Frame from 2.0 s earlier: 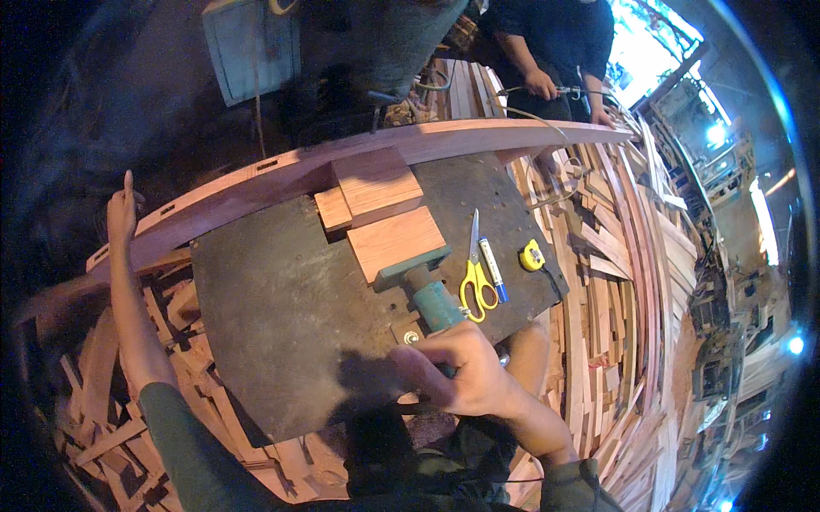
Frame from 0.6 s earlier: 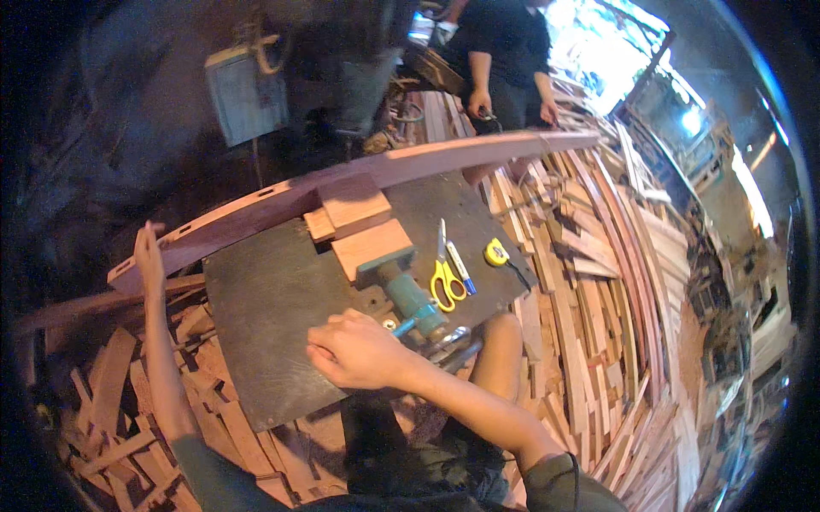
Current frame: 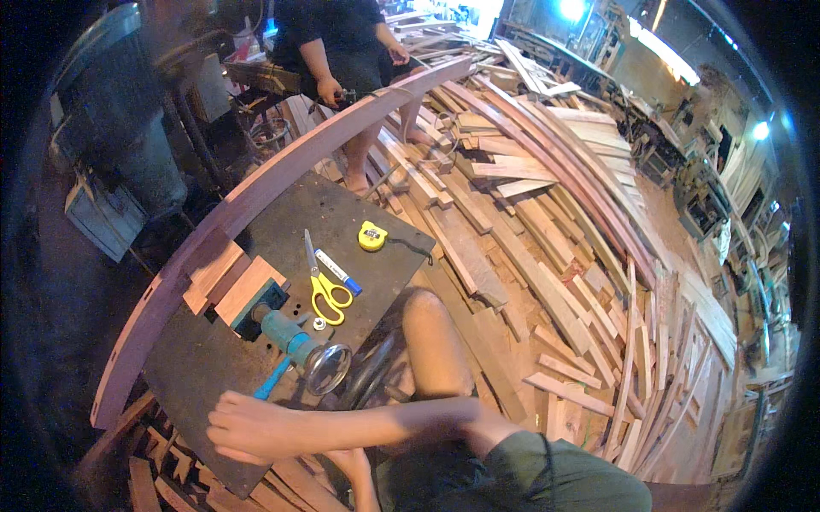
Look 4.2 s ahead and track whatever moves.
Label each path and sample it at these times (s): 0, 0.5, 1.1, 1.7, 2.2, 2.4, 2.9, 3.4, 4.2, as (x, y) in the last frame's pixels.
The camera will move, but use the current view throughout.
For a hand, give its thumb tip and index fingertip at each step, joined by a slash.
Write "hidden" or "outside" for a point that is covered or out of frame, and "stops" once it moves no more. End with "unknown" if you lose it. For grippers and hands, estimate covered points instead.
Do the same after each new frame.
large black handwheel: (369, 371) (362, 377) (357, 388) stops
left hand: (344, 431)/(320, 427) (336, 412)/(338, 413) (348, 414)/(350, 416) (344, 411)/(347, 419) (342, 411)/(346, 412) (341, 411)/(345, 414) (344, 411)/(349, 414) (349, 418)/(350, 416) (348, 419)/(351, 417)
right hand: (230, 454)/(235, 441) (497, 406)/(484, 396) (378, 348)/(394, 347) (394, 355)/(388, 351) (396, 355)/(390, 350) (396, 355)/(388, 351) (391, 356)/(389, 353) (385, 355)/(388, 352) (377, 353)/(389, 352)

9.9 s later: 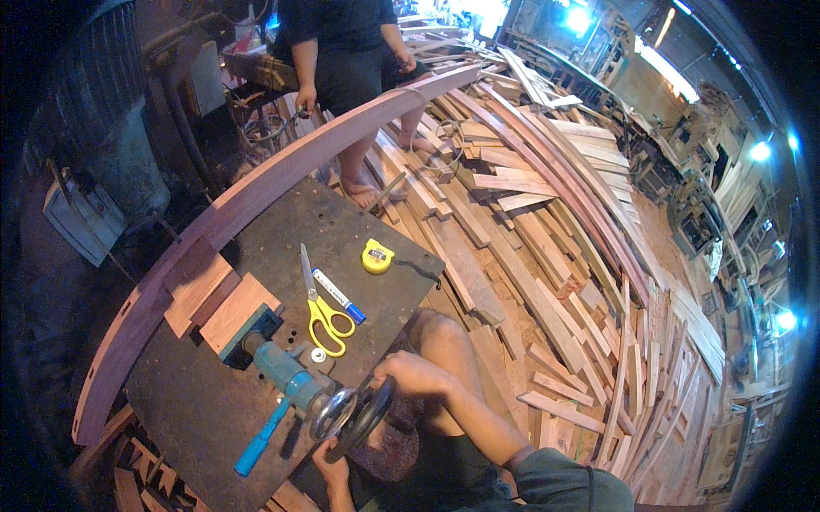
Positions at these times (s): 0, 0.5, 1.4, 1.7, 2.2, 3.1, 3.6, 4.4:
left hand: (338, 443)/(334, 437) (338, 445)/(335, 438) (348, 447)/(349, 451) (344, 444)/(339, 439) (336, 441)/(333, 433) stops
right hand: (385, 386)/(386, 383) (386, 386)/(387, 382) (392, 392)/(390, 387) (396, 402)/(380, 387) (379, 392)/(384, 390) (379, 393)/(384, 390) (387, 392)/(380, 388) (386, 391)/(381, 387)

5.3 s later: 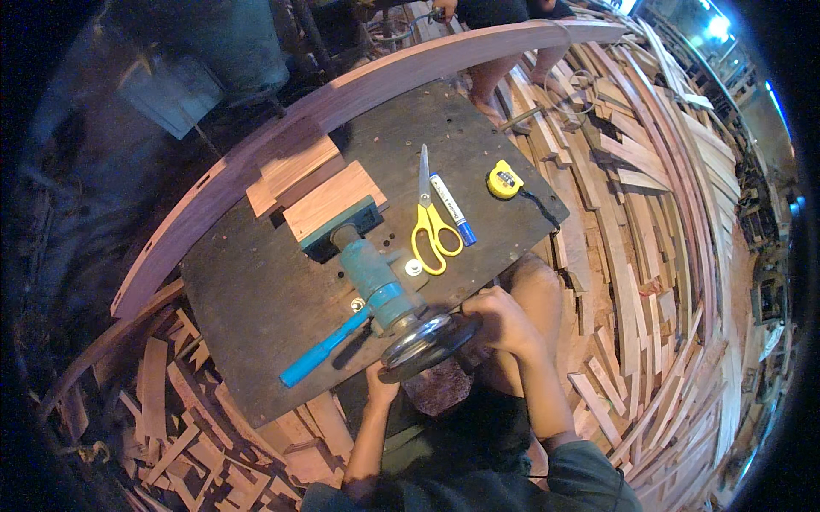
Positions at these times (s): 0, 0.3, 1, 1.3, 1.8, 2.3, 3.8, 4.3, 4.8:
large black handwheel: (432, 349) (432, 349) (432, 348) (433, 347) (437, 347) (437, 348) (446, 339) stops
right hand: (477, 338)/(468, 314) (476, 332)/(466, 317) (474, 326)/(476, 317) (476, 327)/(468, 317) (475, 323)/(477, 320) (478, 323)/(474, 320) (481, 295)/(491, 299) stops

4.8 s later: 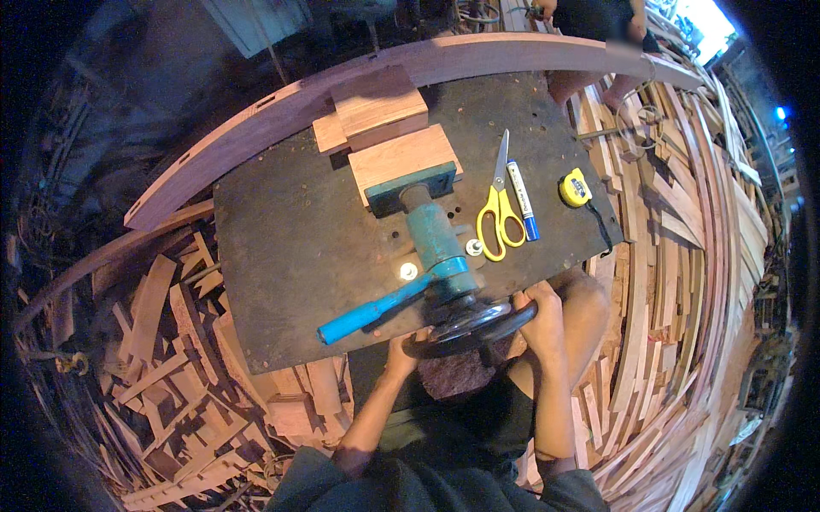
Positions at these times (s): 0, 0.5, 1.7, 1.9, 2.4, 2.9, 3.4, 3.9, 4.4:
large black handwheel: (471, 332) (467, 333) (460, 333) (459, 332) (457, 332) (460, 330) (469, 321) (473, 325) (467, 307)
left hand: (422, 338)/(427, 330) (424, 337)/(427, 326) (418, 337)/(415, 326) (418, 337)/(415, 326) (418, 337)/(411, 322) (415, 330)/(415, 323) (419, 330)/(417, 332) (420, 335)/(419, 336) (416, 321)/(417, 317)
right hand: (521, 295)/(526, 302) (518, 297)/(526, 305) (516, 311)/(517, 303) (514, 312)/(516, 307) (509, 312)/(516, 308) (507, 302)/(515, 305) (515, 293)/(522, 294) (517, 291)/(522, 301) (516, 276)/(518, 282)

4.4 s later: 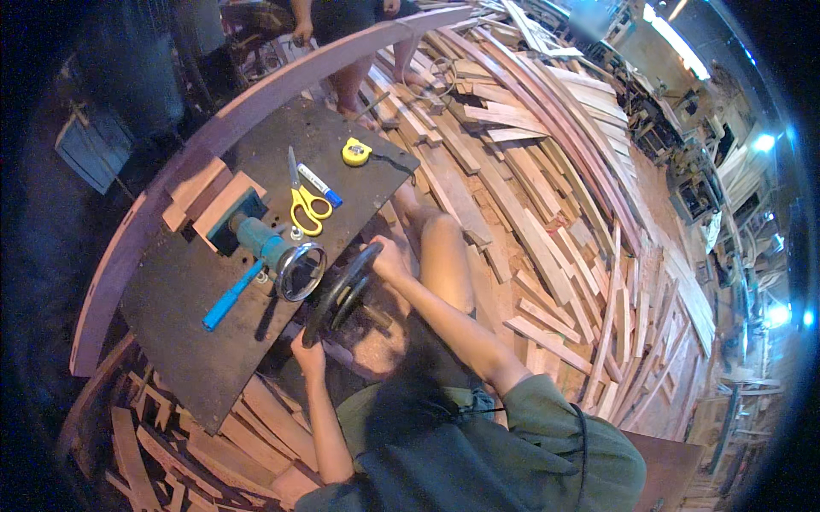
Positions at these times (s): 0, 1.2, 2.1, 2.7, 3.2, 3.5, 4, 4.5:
large black handwheel: (342, 294) (348, 302) (353, 309) stops
left hand: (314, 331)/(314, 328) (313, 328)/(321, 339) stops
right hand: (362, 246)/(369, 251) (360, 260)/(375, 260) (364, 262)/(379, 263) stops

